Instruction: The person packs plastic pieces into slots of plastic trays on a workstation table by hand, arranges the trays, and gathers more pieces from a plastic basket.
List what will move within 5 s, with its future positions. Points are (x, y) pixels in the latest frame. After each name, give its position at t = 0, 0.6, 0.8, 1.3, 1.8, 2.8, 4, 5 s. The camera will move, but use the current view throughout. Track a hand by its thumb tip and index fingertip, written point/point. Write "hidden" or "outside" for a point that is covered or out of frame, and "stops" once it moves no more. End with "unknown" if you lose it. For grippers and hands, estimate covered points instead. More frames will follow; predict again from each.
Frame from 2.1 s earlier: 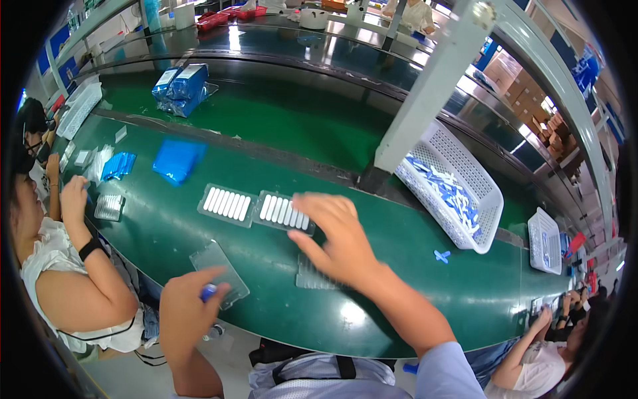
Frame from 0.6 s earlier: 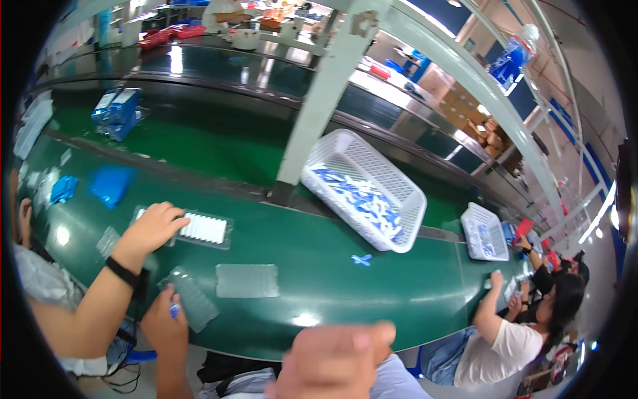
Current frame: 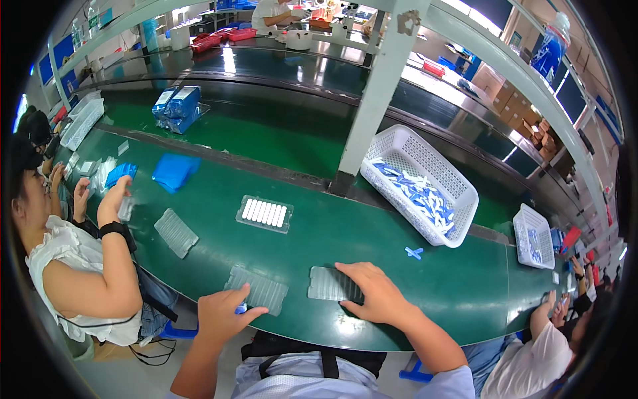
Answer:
clear slotted plastic tray: (257, 289) (328, 282) (322, 279) stops
clear slotted plastic tray: (334, 284) (375, 285) (375, 282) (391, 277) stops
bunch of blue and white plastic pieces: (240, 308) (313, 279) (311, 297) (300, 302) (284, 298) (279, 298) stops
left hand: (268, 314)/(249, 288) (334, 287)/(333, 284) (328, 297)/(336, 290) (317, 311)/(328, 306) (297, 304)/(307, 305) (293, 300)/(304, 292) (298, 298)/(309, 293) (290, 308)/(308, 298)
right hand: (346, 302)/(339, 265) (382, 303)/(378, 271) (378, 303)/(377, 274) (326, 306)/(327, 298) (318, 290)/(308, 285) (328, 257)/(329, 257) (313, 294)/(311, 286) (337, 266)/(335, 262)

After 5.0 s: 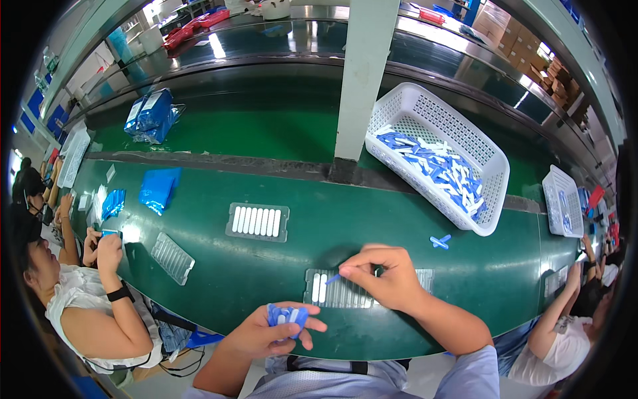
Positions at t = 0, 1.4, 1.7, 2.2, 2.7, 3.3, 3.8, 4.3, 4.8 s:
bunch of blue and white plastic pieces: (286, 316) (290, 311) (291, 307) (290, 307) (299, 312) (303, 314) (307, 316) (304, 312) (296, 310)
left hand: (299, 331)/(318, 314) (303, 317)/(312, 309) (303, 312)/(311, 302) (303, 311)/(312, 301) (312, 318)/(319, 303) (321, 322)/(330, 313) (322, 326)/(332, 320) (326, 316)/(331, 312) (307, 311)/(317, 300)
right hand: (348, 276)/(345, 271) (343, 288)/(346, 286) (337, 283)/(332, 266) (352, 294)/(351, 288) (336, 310)/(328, 286) (341, 313)/(332, 306) (357, 323)/(338, 328) (352, 297)/(350, 296) (355, 285)/(350, 272)

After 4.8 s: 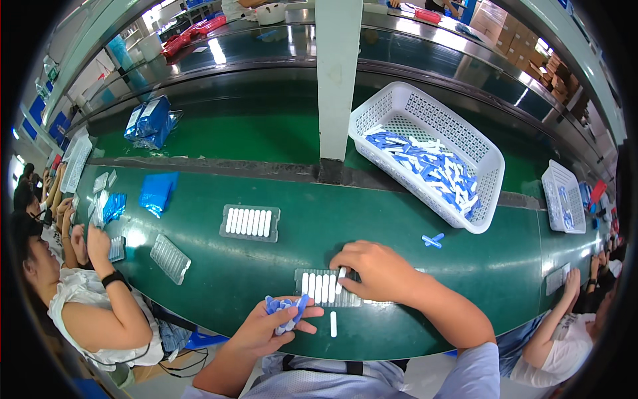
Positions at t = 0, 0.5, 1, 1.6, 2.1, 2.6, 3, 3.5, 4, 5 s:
bunch of blue and white plastic pieces: (286, 309) (291, 306) (292, 306) (290, 307) (300, 313) (306, 311) (307, 312) (302, 311) (309, 314) (295, 307)
left hand: (296, 310)/(307, 299) (303, 310)/(312, 301) (304, 310)/(313, 302) (306, 313)/(314, 303) (313, 321)/(322, 306) (323, 320)/(327, 308) (321, 322)/(325, 307) (315, 317)/(319, 304) (324, 324)/(328, 308) (312, 318)/(318, 300)
right hand: (344, 284)/(339, 271) (326, 303)/(325, 278) (347, 314)/(350, 300) (363, 285)/(363, 282) (348, 297)/(339, 278) (390, 294)/(386, 286) (392, 280)/(393, 278) (393, 272)/(392, 271) (382, 308)/(378, 293) (377, 310)/(381, 301)

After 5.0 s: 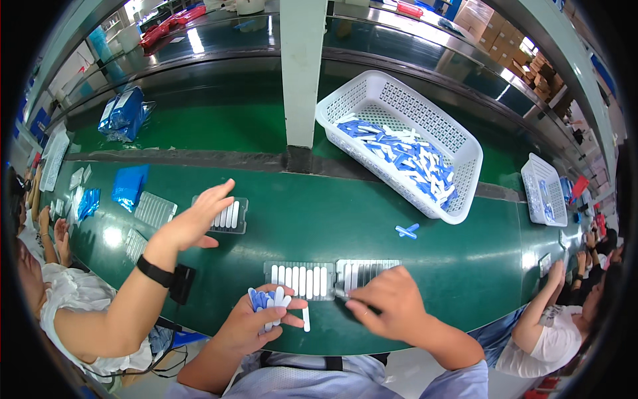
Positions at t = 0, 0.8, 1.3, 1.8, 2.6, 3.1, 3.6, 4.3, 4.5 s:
bunch of blue and white plastic pieces: (268, 300) (299, 312) (267, 305) (257, 305) (310, 324) (313, 317) (314, 316) (320, 316) (313, 314)
blue and white plastic piece: (306, 318) (371, 300) (382, 289) hidden hidden hidden hidden hidden hidden
left hand: (286, 312)/(291, 293) (305, 312)/(311, 294) (289, 301)/(291, 285) (266, 310)/(279, 290) (331, 330)/(344, 318) (330, 321)/(340, 315) (327, 318)/(340, 312) (339, 321)/(351, 313) (326, 318)/(339, 309)
right hand: (352, 304)/(356, 294) (386, 291)/(378, 294) (399, 277)/(388, 277) (373, 312)/(372, 292) (350, 328)/(342, 324) (347, 315)/(342, 306) (370, 289)/(372, 286) (355, 317)/(354, 304) (377, 287)/(380, 281)

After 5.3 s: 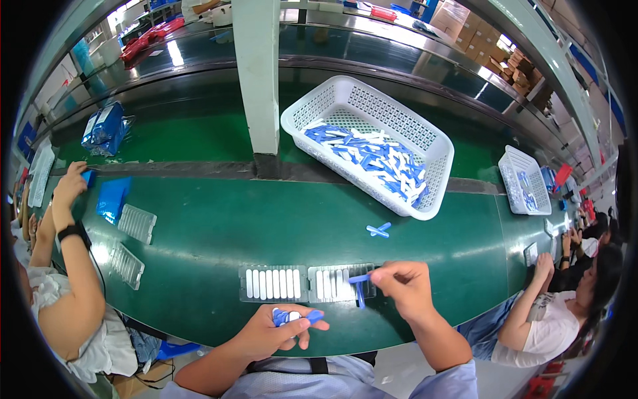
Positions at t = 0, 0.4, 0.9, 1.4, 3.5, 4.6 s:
bunch of blue and white plastic pieces: (295, 317) (303, 306) (292, 311) (297, 312) (323, 313) (316, 314)
left hand: (311, 322)/(323, 314) (316, 311)/(327, 305) (306, 313)/(318, 308) (309, 314)/(322, 308) (337, 316)/(347, 310) (330, 317)/(339, 311)
right hand: (371, 279)/(369, 278) (371, 271)/(370, 270) (353, 276)/(354, 264) (368, 306)/(366, 297) (355, 304)/(352, 300) (367, 287)/(367, 284)

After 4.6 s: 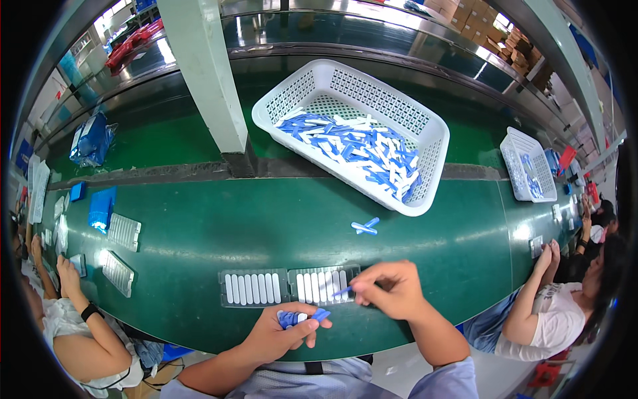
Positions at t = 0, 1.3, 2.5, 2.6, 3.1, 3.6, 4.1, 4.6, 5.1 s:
clear slotted plastic tray: (253, 288) (253, 288) (253, 288) (253, 288) (253, 288) (253, 288) (178, 264) (155, 267) (155, 267)
clear slotted plastic tray: (324, 285) (324, 285) (324, 285) (324, 285) (324, 276) (319, 274) (252, 280) (210, 276) (210, 276)
bunch of blue and white plastic pieces: (300, 318) (265, 283) (224, 256) (221, 252) (220, 255) (214, 238) (211, 257) (136, 291) (238, 334)
clear slotted plastic tray: (117, 272) (117, 272) (117, 272) (117, 272) (117, 272) (117, 272) (117, 272) (127, 276) (224, 318)
left hand: (315, 322)/(325, 315) (280, 294)/(290, 294) (240, 258)/(238, 262) (237, 252)/(235, 257) (235, 264)/(221, 259) (240, 258)/(221, 251) (225, 261)/(211, 260) (144, 287)/(129, 278) (258, 331)/(231, 319)
right hand: (353, 291)/(352, 288) (352, 278)/(360, 258) (341, 315)/(351, 274) (348, 308)/(354, 264) (351, 293)/(346, 250) (339, 294)/(331, 246) (251, 292)/(244, 258) (139, 249)/(135, 217) (137, 237)/(136, 216)

